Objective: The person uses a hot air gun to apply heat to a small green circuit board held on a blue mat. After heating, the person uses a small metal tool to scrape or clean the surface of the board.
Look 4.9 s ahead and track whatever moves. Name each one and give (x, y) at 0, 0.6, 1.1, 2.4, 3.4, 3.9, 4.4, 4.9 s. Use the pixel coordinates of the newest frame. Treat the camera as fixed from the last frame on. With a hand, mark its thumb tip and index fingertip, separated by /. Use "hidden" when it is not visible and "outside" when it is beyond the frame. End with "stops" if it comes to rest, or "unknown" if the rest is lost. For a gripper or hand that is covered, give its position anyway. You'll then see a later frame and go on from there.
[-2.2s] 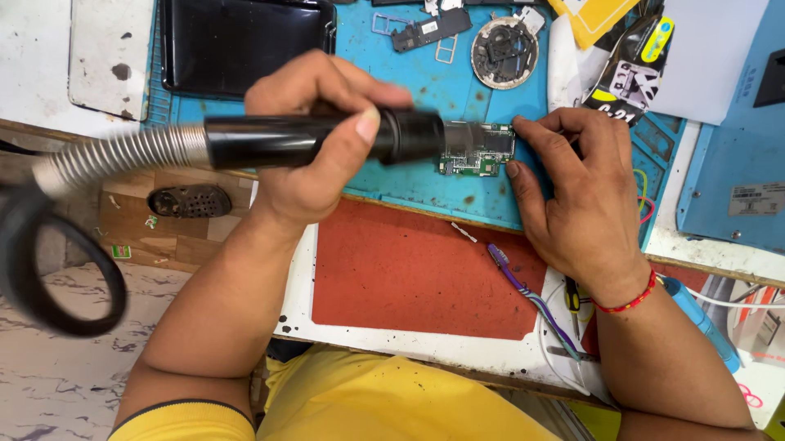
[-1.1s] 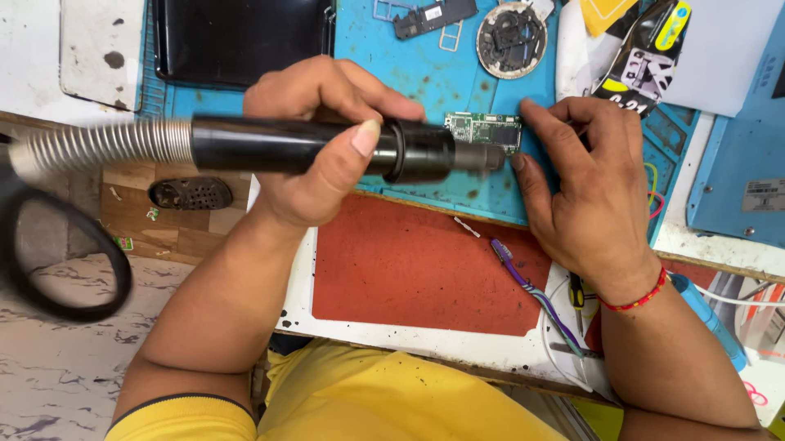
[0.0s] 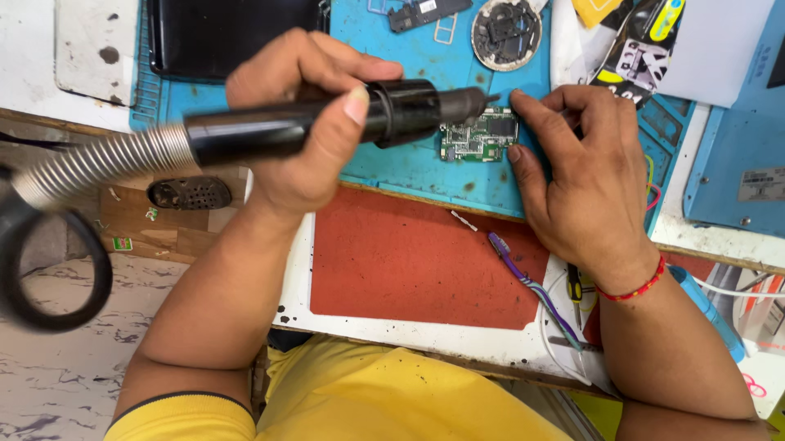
black hot air gun with hose: (294, 129) (292, 127) (298, 137) (283, 131) (307, 146) (293, 143) (296, 128) (290, 129)
left hand: (361, 108)/(353, 105) (356, 104)/(348, 101) (369, 113)/(355, 108) (349, 108)/(345, 109) (371, 128)/(360, 125) (352, 106)/(347, 111) (366, 107)/(357, 109) (352, 113)/(349, 120)

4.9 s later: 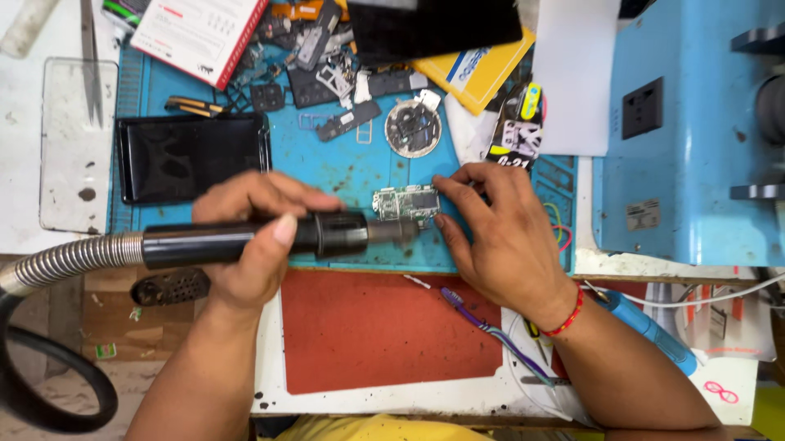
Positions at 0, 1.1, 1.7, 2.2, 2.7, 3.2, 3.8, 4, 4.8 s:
left hand: (286, 223)/(291, 223) (281, 216)/(284, 216) (276, 214)/(279, 210) (288, 215)/(289, 209) (284, 221)/(292, 214) (281, 221)/(288, 218) (295, 225)/(295, 218) (287, 223)/(290, 216) (307, 228)/(304, 221)

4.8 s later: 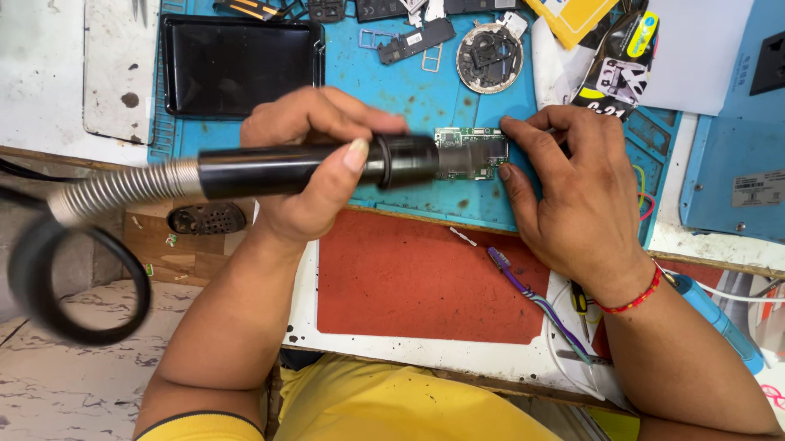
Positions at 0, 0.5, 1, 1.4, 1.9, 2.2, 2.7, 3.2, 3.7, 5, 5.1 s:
black hot air gun with hose: (292, 168) (282, 160) (274, 146) (266, 148) (281, 158) (281, 158) (280, 154) (280, 167) (276, 156) (283, 163) (275, 162)
left hand: (360, 148)/(354, 142) (348, 140)/(344, 145) (326, 125)/(326, 125) (324, 128)/(324, 121) (344, 137)/(338, 129) (337, 128)/(336, 122) (336, 138)/(337, 142) (338, 136)/(338, 135) (338, 139)/(336, 141) (346, 151)/(346, 153) (336, 134)/(337, 134)
right hand: (507, 168)/(509, 126) (508, 167)/(512, 129) (575, 328)/(584, 295) (527, 269)/(533, 224) (500, 165)/(503, 121) (497, 166)/(498, 121) (500, 163)/(500, 120) (498, 168)/(498, 125) stops

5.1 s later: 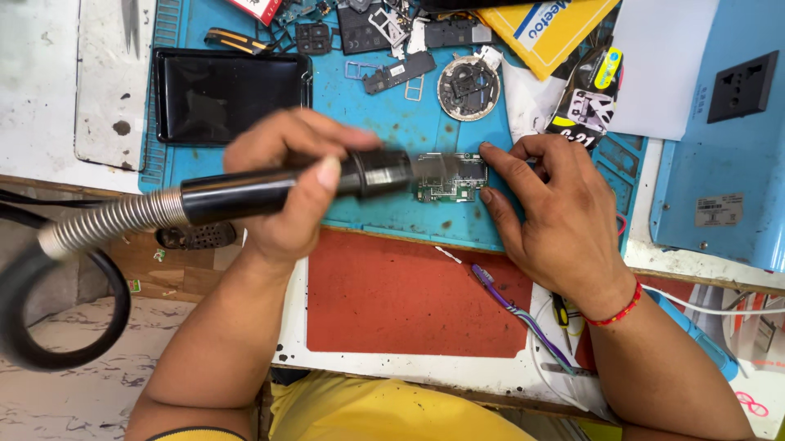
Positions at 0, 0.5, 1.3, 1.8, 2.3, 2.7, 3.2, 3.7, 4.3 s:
left hand: (330, 165)/(331, 162) (332, 164)/(334, 168) (338, 171)/(336, 167) (337, 173)/(341, 157) (336, 173)/(346, 168) (338, 179)/(342, 173) (333, 179)/(333, 171) stops

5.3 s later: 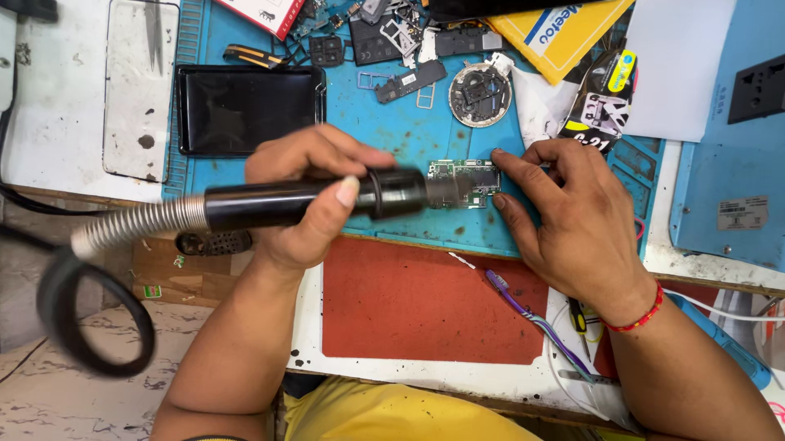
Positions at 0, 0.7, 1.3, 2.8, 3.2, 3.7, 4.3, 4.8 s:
black hot air gun with hose: (292, 202) (291, 206) (286, 209) (300, 200) (289, 206) (285, 185) (285, 191) (290, 203)
left hand: (352, 185)/(352, 179) (348, 179)/(345, 173) (343, 184)/(344, 186) (351, 184)/(353, 178) (337, 184)/(347, 177) (332, 163)/(341, 170) (345, 187)/(357, 173) (347, 194)/(353, 179)

